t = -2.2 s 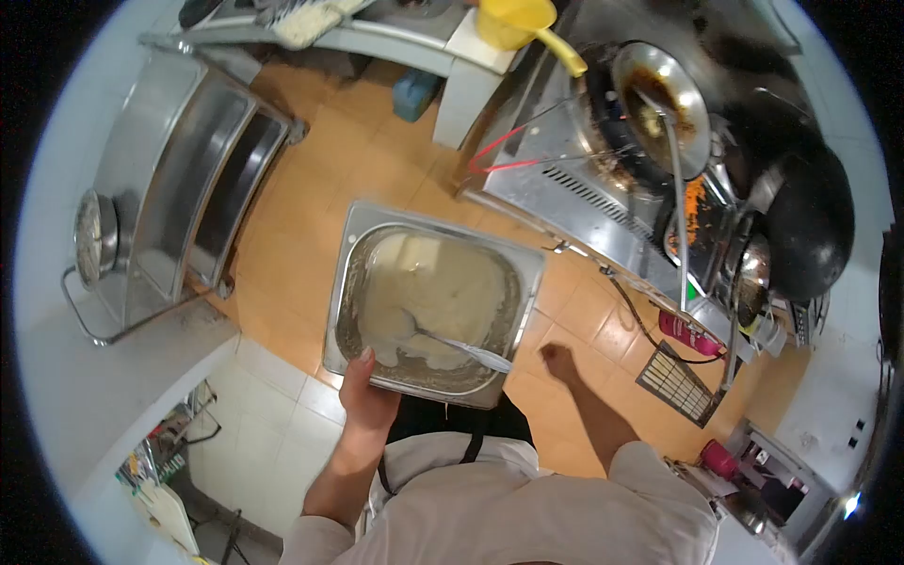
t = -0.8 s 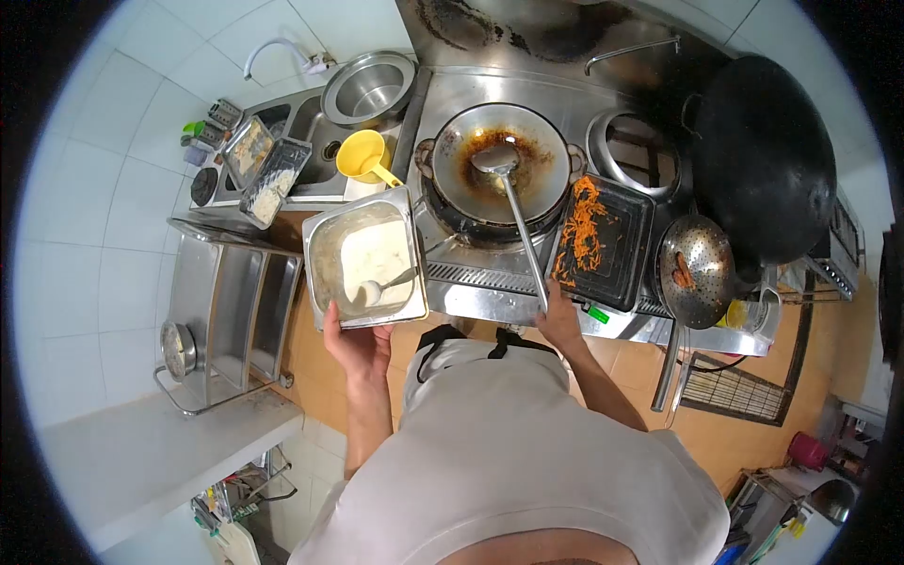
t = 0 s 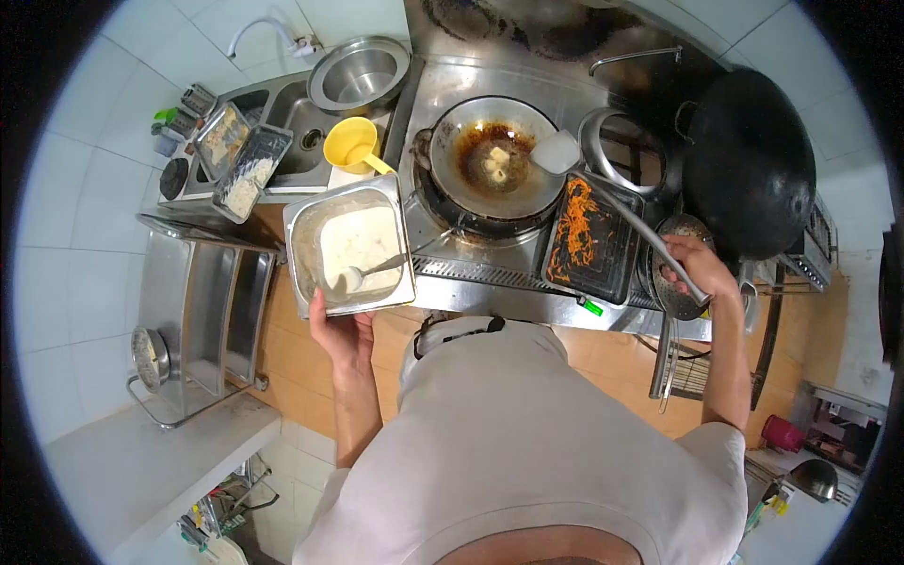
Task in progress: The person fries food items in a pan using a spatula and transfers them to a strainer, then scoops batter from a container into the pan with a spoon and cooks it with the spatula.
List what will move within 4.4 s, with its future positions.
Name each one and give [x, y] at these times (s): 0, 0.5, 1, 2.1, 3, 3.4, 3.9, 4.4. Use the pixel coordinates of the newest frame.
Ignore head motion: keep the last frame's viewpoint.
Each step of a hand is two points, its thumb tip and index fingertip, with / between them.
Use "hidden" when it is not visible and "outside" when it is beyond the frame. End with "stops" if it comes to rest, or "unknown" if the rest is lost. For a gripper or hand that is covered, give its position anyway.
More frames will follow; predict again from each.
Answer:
long metal spatula: [624, 210] [604, 221] [605, 193] [572, 203] [542, 207] [547, 212] [531, 218] [564, 207]
battered fried food pieces: [496, 164] [496, 164] [496, 164] [496, 164] [488, 139] [483, 145] [463, 166] [488, 169]
right hand: [670, 245]/[660, 239] [671, 238]/[654, 233] [666, 190]/[653, 195] [637, 217]/[619, 208] [575, 268]/[579, 259] [584, 279]/[588, 262] [589, 300]/[591, 279] [610, 295]/[615, 272]

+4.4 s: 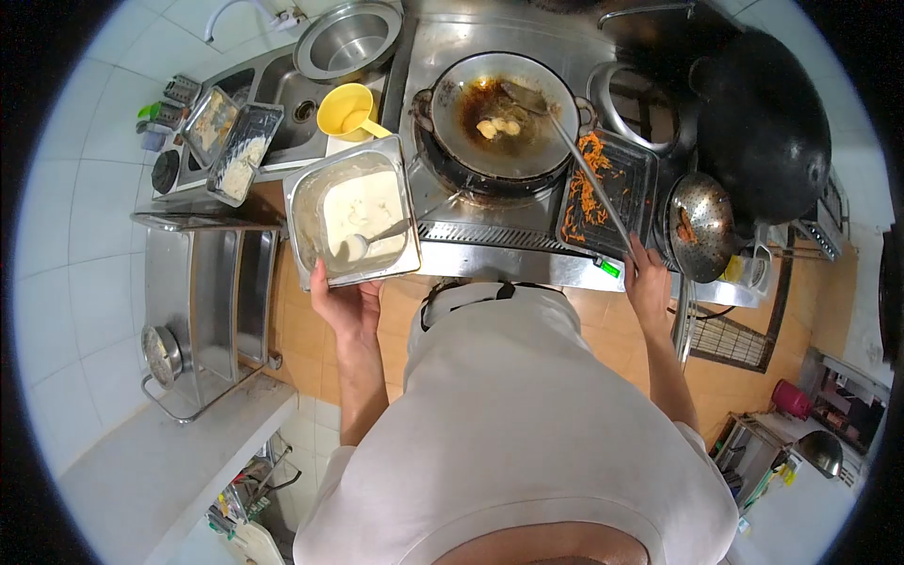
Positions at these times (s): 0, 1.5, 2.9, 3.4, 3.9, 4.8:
long metal spatula: [583, 167] [553, 169] [551, 172] [550, 180] [574, 157] [594, 121]
battered fried food pieces: [497, 127] [471, 119] [485, 127] [472, 135] [494, 120] [495, 124]
right hand: [631, 258]/[635, 234] [591, 252]/[594, 222] [595, 270]/[599, 240] [594, 254]/[594, 227] [630, 251]/[628, 222] [685, 164]/[665, 139]

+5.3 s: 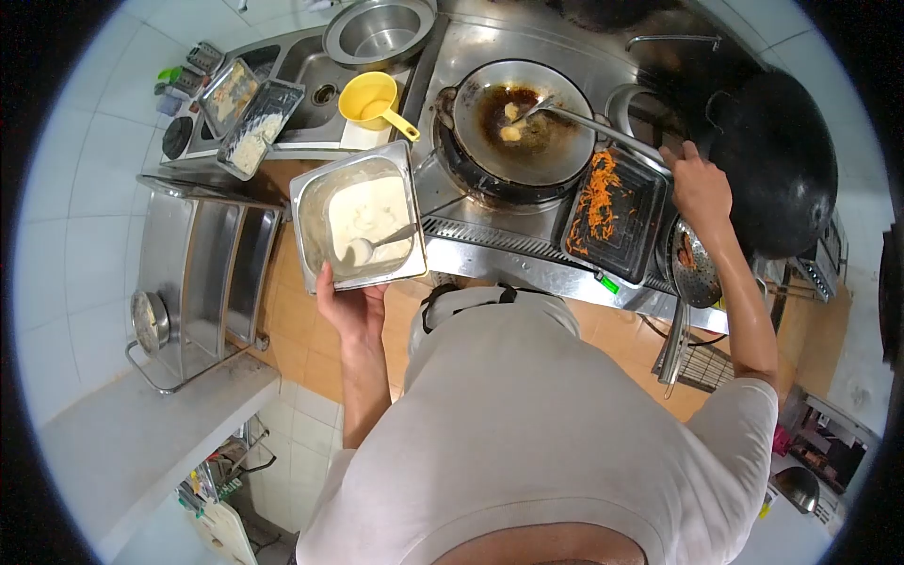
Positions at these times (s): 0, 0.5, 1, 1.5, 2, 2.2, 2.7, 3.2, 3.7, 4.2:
long metal spatula: [600, 129] [601, 142] [608, 142] [611, 133] [597, 140] [587, 146] [596, 148] [625, 177] [631, 151] [637, 166]
battered fried food pieces: [511, 124] [522, 140] [519, 135] [532, 133] [527, 131] [525, 128] [527, 130] [525, 129] [518, 118] [524, 128]
right hand: [683, 173]/[669, 149] [691, 185]/[671, 160] [689, 188]/[676, 168] [687, 201]/[681, 172] [672, 195]/[669, 179] [656, 187]/[652, 172] [683, 212]/[670, 181] [698, 221]/[686, 203] [702, 214]/[696, 192] [705, 208]/[707, 204]

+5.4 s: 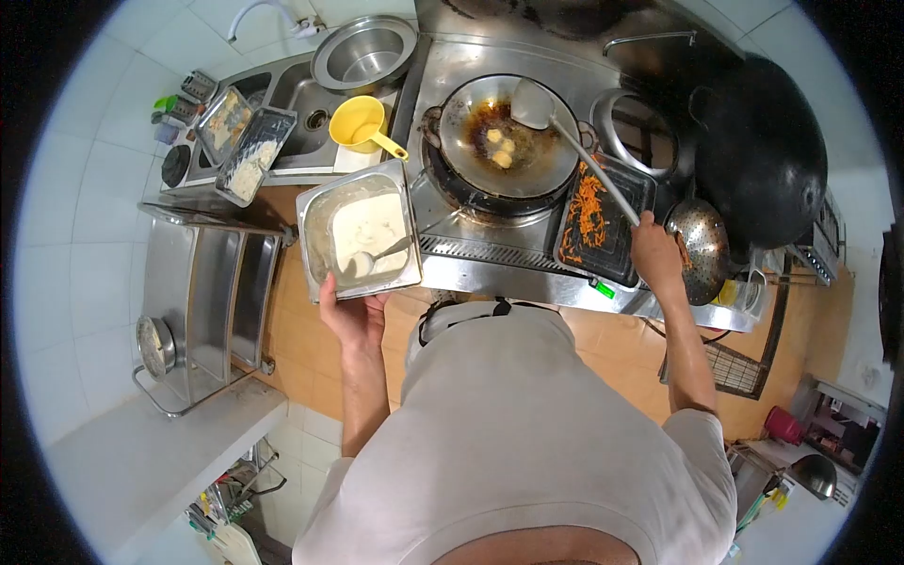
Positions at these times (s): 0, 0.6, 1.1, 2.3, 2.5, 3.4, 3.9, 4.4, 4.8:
square steel batter container: [359, 232] [363, 229] [377, 222] [409, 233] [407, 231] [396, 231] stops
long metal spatula: [586, 158] [581, 179] [590, 175] [583, 171] [577, 181] [580, 186] [586, 177] [580, 179] [584, 173]
metal spoon: [381, 254] [385, 252] [400, 245] [429, 255] [427, 252] [415, 252] stops
left hand: [328, 274]/[352, 249] [331, 274]/[353, 247] [338, 259]/[361, 236] [364, 262]/[390, 245] [361, 259]/[387, 243] [349, 260]/[376, 241] stops
right hand: [636, 228]/[646, 230] [630, 248]/[638, 248] [623, 248]/[630, 246] [618, 252]/[624, 239] [619, 256]/[623, 244] [622, 261]/[627, 243] [619, 258]/[623, 243] [612, 259]/[618, 242] [611, 256]/[618, 240]

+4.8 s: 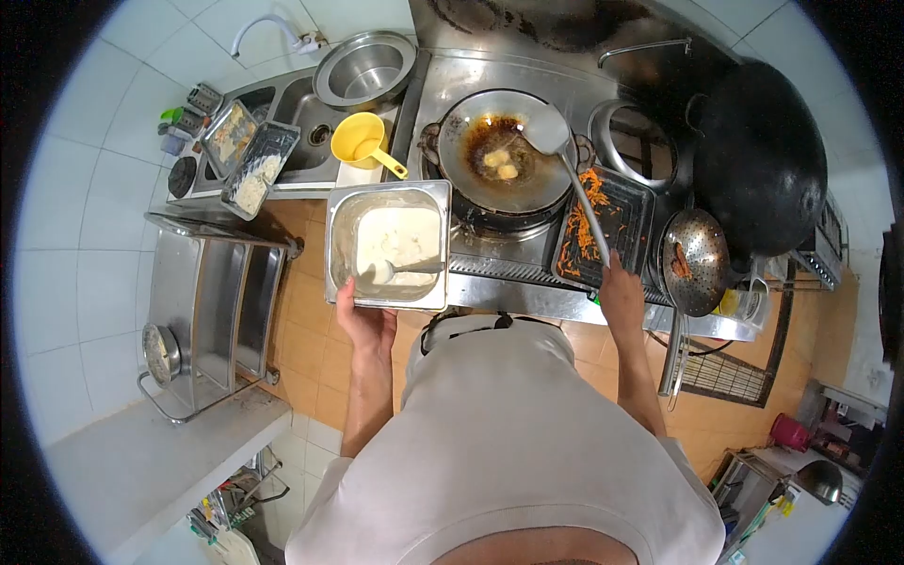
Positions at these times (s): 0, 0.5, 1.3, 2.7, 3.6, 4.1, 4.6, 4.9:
long metal spatula: [579, 188] [567, 199] [580, 194] [569, 206] [568, 206] [578, 197] [562, 201] [565, 202]

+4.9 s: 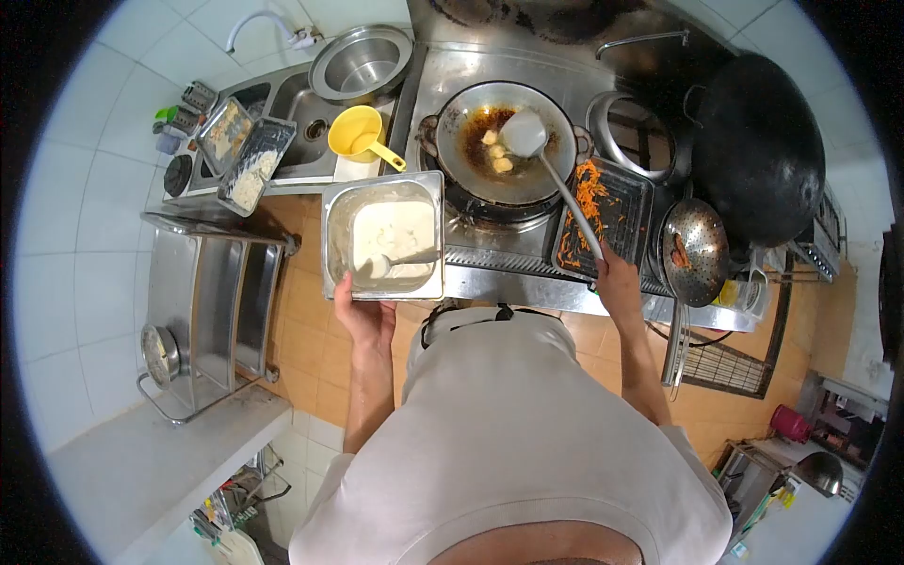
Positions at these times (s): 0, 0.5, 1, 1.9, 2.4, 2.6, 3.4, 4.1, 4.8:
long metal spatula: [565, 192] [573, 185] [570, 188] [557, 189] [559, 193] [569, 191] [610, 193] [559, 185] [565, 198]
battered fried food pieces: [496, 153] [500, 152] [495, 155] [477, 149] [479, 139] [487, 147] [506, 154] [474, 134] [480, 161]
right hand: [599, 261]/[604, 243] [600, 257]/[606, 239] [607, 262]/[610, 246] [613, 231]/[607, 219] [618, 246]/[615, 230] [626, 248]/[624, 232] [667, 242]/[664, 229] [613, 226]/[613, 216] [626, 261]/[627, 241]

